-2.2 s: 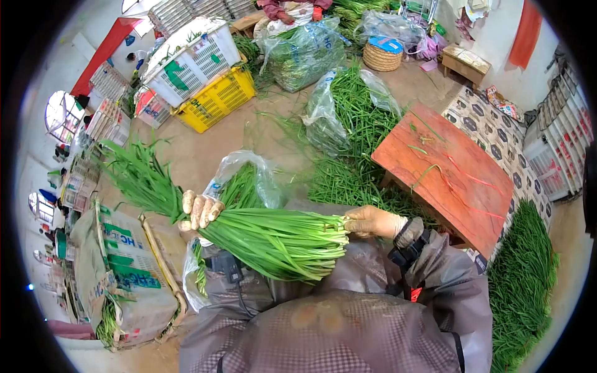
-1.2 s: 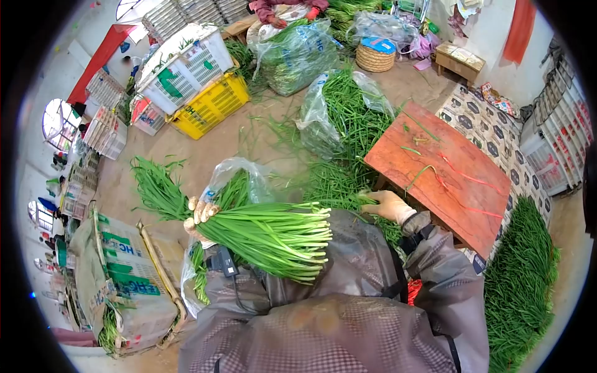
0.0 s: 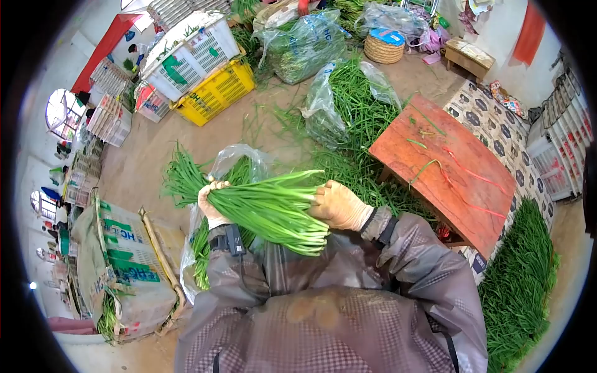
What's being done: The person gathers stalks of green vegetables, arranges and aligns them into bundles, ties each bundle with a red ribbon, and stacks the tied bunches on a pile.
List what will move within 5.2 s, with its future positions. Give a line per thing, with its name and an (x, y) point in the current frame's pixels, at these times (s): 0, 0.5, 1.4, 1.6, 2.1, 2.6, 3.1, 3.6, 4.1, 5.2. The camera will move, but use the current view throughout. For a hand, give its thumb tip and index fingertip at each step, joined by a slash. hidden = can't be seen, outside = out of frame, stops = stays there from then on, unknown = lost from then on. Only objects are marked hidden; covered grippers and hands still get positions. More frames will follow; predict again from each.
bunch of green chives: (252, 202) (252, 194) (372, 143) (390, 144) (402, 140) (416, 134) (433, 156) (391, 170) (533, 136) (492, 178)
left hand: (207, 188)/(211, 179) (208, 184)/(211, 183) (304, 39)/(315, 26) (292, 136)/(303, 122) (301, 177)/(301, 166) (345, 197)/(354, 182) (328, 174)/(333, 158) (393, 184)/(394, 179) (518, 176)/(515, 141) (483, 166)/(468, 163)
right hand: (320, 218)/(314, 213) (337, 216)/(337, 215) (388, 104)/(374, 104) (423, 106)/(407, 104) (436, 106)/(430, 103) (457, 113)/(441, 80) (450, 127)/(435, 116) (388, 142)/(377, 144) (517, 141)/(519, 122) (495, 161)/(488, 157)

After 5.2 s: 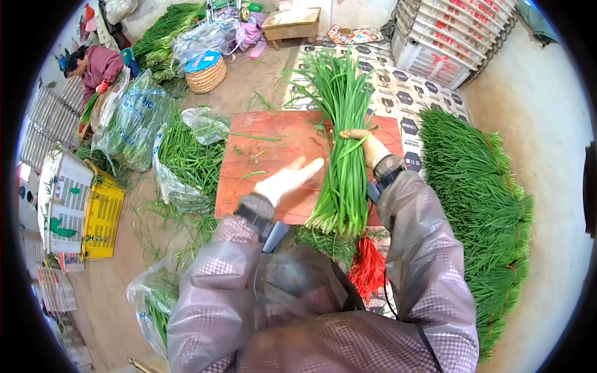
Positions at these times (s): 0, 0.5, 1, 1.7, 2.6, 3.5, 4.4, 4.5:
bunch of green chives: (347, 159) (339, 158) (323, 147) (304, 179) stops
bunch of green chives: hidden hidden hidden hidden hidden (175, 343) (168, 357) (167, 361)
left hand: (321, 163)/(312, 159) (352, 204)/(314, 172) (341, 201)/(313, 174) outside outside (182, 367)/(179, 361) outside outside
right hand: (343, 133)/(334, 133) (340, 133)/(354, 128) (325, 180)/(314, 172) (226, 193)/(218, 181) (196, 371)/(191, 371) (188, 366)/(179, 367) (181, 367)/(172, 371) (182, 368)/outside

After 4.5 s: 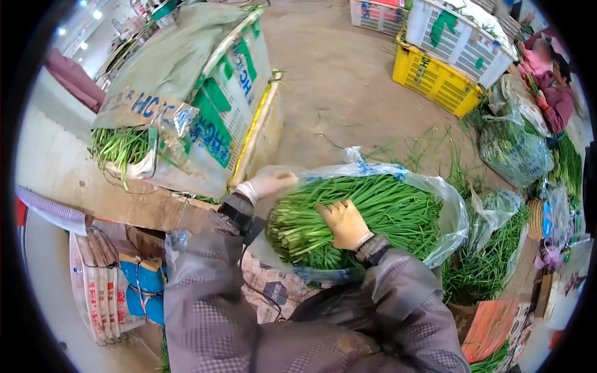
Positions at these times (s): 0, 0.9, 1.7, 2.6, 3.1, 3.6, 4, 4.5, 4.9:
bunch of green chives: (347, 211) (362, 217) (379, 246) (440, 301) (461, 323) (467, 308) (505, 325) (505, 339) (485, 350)
left hand: (295, 183)/(292, 182) (311, 239)/(309, 205) (389, 297)/(365, 255) (418, 370)/(430, 320) (407, 358)/(419, 337) (439, 368)/(452, 339) (450, 367)/(474, 330) (448, 370)/(472, 343) (439, 371)/(448, 349)
right hand: (334, 233)/(319, 205) (331, 229)/(328, 198) (376, 264)/(363, 265) (434, 340)/(422, 316) (440, 370)/(438, 343) outside/(463, 335) (476, 366)/(482, 331) (494, 356)/(502, 335) (482, 370)/(486, 339)

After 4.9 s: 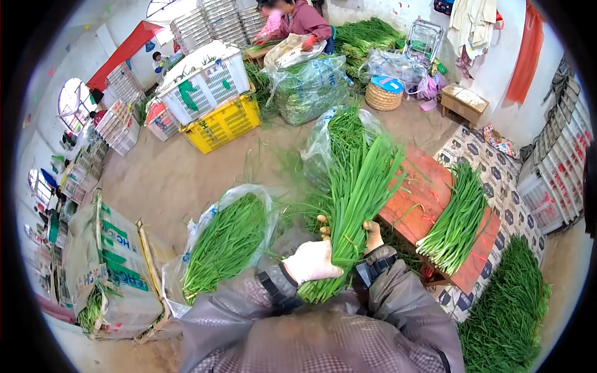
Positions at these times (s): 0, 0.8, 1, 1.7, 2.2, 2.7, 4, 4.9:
bunch of green chives: (353, 213) (409, 147) (448, 117) (393, 124) (263, 204) (240, 229) (251, 229) (246, 233)
left hand: (340, 270)/(326, 251) (415, 192)/(397, 138) (453, 158)/(447, 125) (403, 136)/(399, 120) (255, 182)/(262, 177) (199, 205)/(203, 207) (213, 220)/(215, 222) (204, 221)/(208, 221)
right hand: (366, 224)/(332, 210) (384, 197)/(389, 161) (432, 174)/(429, 144) (391, 150)/(391, 131) (317, 256)/(305, 231) (367, 237)/(364, 240) (314, 252)/(311, 248) (322, 238)/(320, 237)

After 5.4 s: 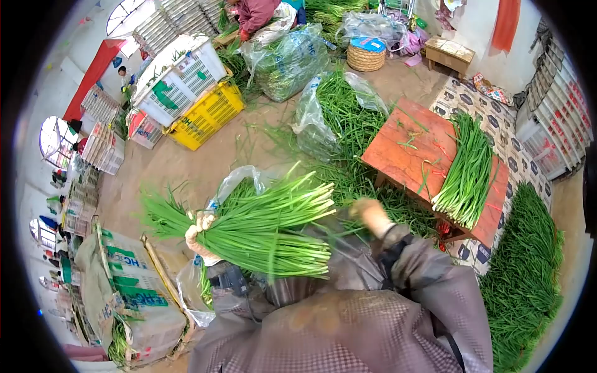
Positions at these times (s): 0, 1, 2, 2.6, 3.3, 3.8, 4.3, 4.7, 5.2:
bunch of green chives: (243, 230) (246, 236) (238, 258) (247, 243) (246, 227) (250, 229) (257, 225) (260, 223) (263, 219)
left hand: (197, 228)/(192, 217) (196, 235)/(192, 223) (183, 266)/(180, 253) (190, 237)/(185, 224) (198, 225)/(199, 223) (205, 222)/(209, 223) (212, 220)/(215, 221) (216, 217)/(220, 218) (218, 217)/(220, 218)
right hand: (355, 210)/(352, 214) (332, 215)/(328, 211) (379, 211)/(368, 210) (333, 221)/(321, 222) (360, 190)/(350, 190) (358, 183)/(355, 202) (363, 179)/(355, 180) (328, 177)/(324, 184) (341, 200)/(335, 200)

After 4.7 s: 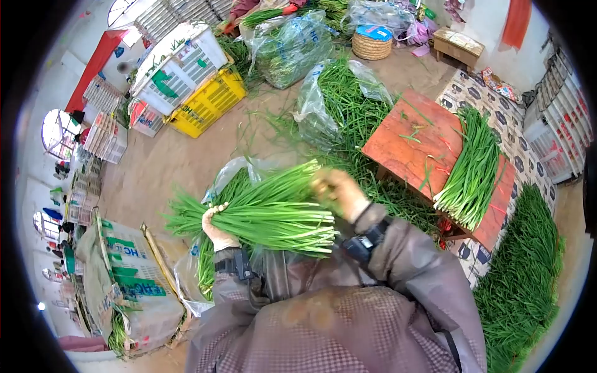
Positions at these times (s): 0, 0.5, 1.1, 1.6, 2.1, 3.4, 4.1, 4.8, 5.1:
bunch of green chives: (254, 216) (257, 212) (257, 210) (256, 210) (256, 210) (238, 225) (232, 233) stops
left hand: (209, 210)/(213, 211) (212, 210)/(214, 211) (211, 211)/(214, 213) (214, 215)/(217, 216) (216, 215)/(219, 216) (187, 228)/(184, 217) (182, 233)/(178, 224) (181, 233)/(180, 222) (184, 233)/(182, 220)
right hand: (322, 172)/(317, 179) (337, 195)/(331, 195) (358, 185)/(355, 191) (328, 222)/(324, 223) (321, 238)/(321, 246) (333, 224)/(331, 220) (337, 209)/(334, 213) (308, 216)/(309, 213) (326, 219)/(327, 217)

